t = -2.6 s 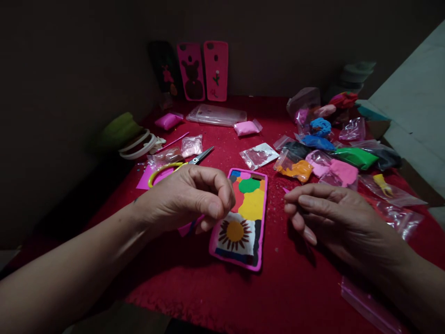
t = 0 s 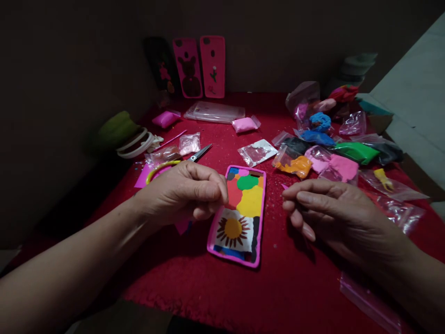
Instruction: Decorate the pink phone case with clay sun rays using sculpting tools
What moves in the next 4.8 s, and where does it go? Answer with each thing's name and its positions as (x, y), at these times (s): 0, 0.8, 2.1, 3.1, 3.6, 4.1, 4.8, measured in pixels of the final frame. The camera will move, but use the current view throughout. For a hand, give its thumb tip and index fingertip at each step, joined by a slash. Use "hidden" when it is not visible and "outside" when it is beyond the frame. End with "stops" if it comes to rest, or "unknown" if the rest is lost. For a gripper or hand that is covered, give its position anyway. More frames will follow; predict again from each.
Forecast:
left hand: (230, 193)/(224, 205) (232, 190)/(226, 205) (221, 225)/(213, 213) (234, 186)/(230, 207) (233, 185)/(233, 205) (231, 200)/(218, 204) (209, 197)/(193, 205)

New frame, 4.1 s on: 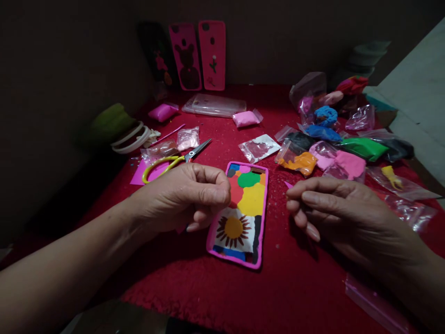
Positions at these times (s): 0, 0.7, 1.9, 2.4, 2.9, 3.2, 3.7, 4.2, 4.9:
clear zip bag of brown clay: hidden hidden hidden (301, 205) (338, 204) (322, 207) (357, 204) (369, 219) (347, 199)
left hand: (232, 199)/(218, 203) (208, 196)/(190, 204) (168, 209)/(168, 216) (148, 228)/(156, 225) unknown
right hand: (297, 195)/(290, 193) (298, 195)/(293, 194) (297, 199)/(294, 191) (318, 190)/(319, 184) (357, 206)/(341, 184) (340, 215)/(307, 196) (358, 217)/(351, 177) (364, 233)/(365, 187) (377, 231)/(346, 177)

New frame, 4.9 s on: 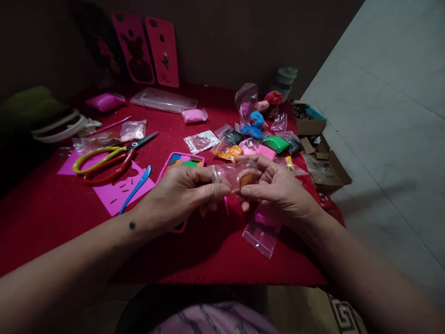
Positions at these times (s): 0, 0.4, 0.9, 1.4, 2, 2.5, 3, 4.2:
clear zip bag of brown clay: (236, 176) (237, 178) (238, 180) (239, 178) (240, 180) (244, 169) (251, 161) (230, 150)
left hand: (230, 189)/(228, 199) (230, 190)/(224, 202) (231, 197)/(236, 198) (228, 192)/(232, 196) (232, 191)/(230, 203) (217, 173)/(218, 176) (214, 171)/(210, 177) (159, 160)/(167, 163)
right hand: (240, 192)/(238, 161) (236, 191)/(239, 163) (232, 194)/(238, 164) (234, 192)/(238, 162) (232, 196)/(239, 162) (246, 184)/(252, 152) (254, 176)/(257, 144) (235, 170)/(244, 140)

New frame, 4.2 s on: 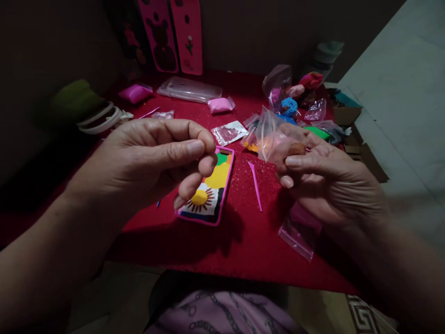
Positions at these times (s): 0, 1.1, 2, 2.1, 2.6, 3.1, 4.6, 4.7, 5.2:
clear zip bag of brown clay: (280, 140) (276, 155) stops
tiny brown clay strip: (212, 150) hidden hidden hidden (214, 178) hidden hidden hidden hidden
left hand: (209, 151)/(220, 154) (212, 167)/(227, 171) (216, 165)/(221, 174) (215, 165)/(223, 174) (216, 177)/(208, 177) (215, 163)/(222, 174) (209, 165)/(213, 179) (209, 163)/(213, 177) (156, 149)/(150, 148)
right hand: (286, 163)/(297, 128) (280, 169)/(280, 136) (281, 168)/(285, 145) (282, 168)/(285, 145) (281, 167)/(285, 143) (283, 167)/(286, 146) (285, 167)/(290, 141) stops

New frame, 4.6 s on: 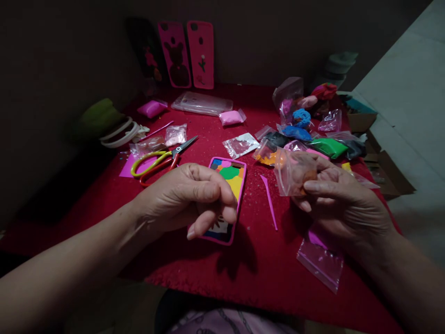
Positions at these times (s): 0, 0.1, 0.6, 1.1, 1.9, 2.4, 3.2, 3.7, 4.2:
clear zip bag of brown clay: (296, 173) (296, 174) (297, 173) (293, 174) (284, 179) (284, 185) (279, 194) (289, 202) (287, 228)
left hand: (230, 189)/(232, 203) (230, 186)/(232, 200) (175, 168)/(169, 168) (162, 194)/(165, 195) (211, 203)/(219, 191) (260, 203)/(265, 194) (270, 204)/(264, 212) (285, 222)/(286, 234) (284, 250)/(286, 265)
right hand: (305, 186)/(310, 159) (304, 186)/(308, 159) (303, 188)/(307, 155) (297, 186)/(296, 165) (294, 195)/(292, 164) (293, 204)/(290, 169) (281, 211)/(278, 175) (283, 216)/(276, 178) (283, 240)/(274, 197)

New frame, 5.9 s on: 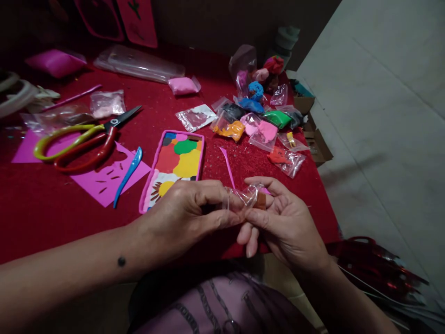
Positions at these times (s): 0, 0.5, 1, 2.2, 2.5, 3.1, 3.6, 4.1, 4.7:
clear zip bag of brown clay: (246, 200) (246, 202) (245, 201) (259, 158) (246, 160) stops
left hand: (241, 218)/(248, 215) (232, 212)/(234, 221) (232, 209)/(243, 209) (211, 171)/(222, 172) (215, 183)/(212, 181) (214, 176)/(213, 183) (215, 177)/(227, 171) (215, 169)/(208, 179) (220, 176)/(219, 190)
right hand: (244, 212)/(248, 183) (245, 209)/(251, 186) (242, 210)/(248, 188) (263, 160)/(264, 149) (280, 154)/(282, 137) (249, 143)/(238, 131) (255, 147)/(244, 132) (253, 148)/(247, 134) (225, 177)/(212, 172)

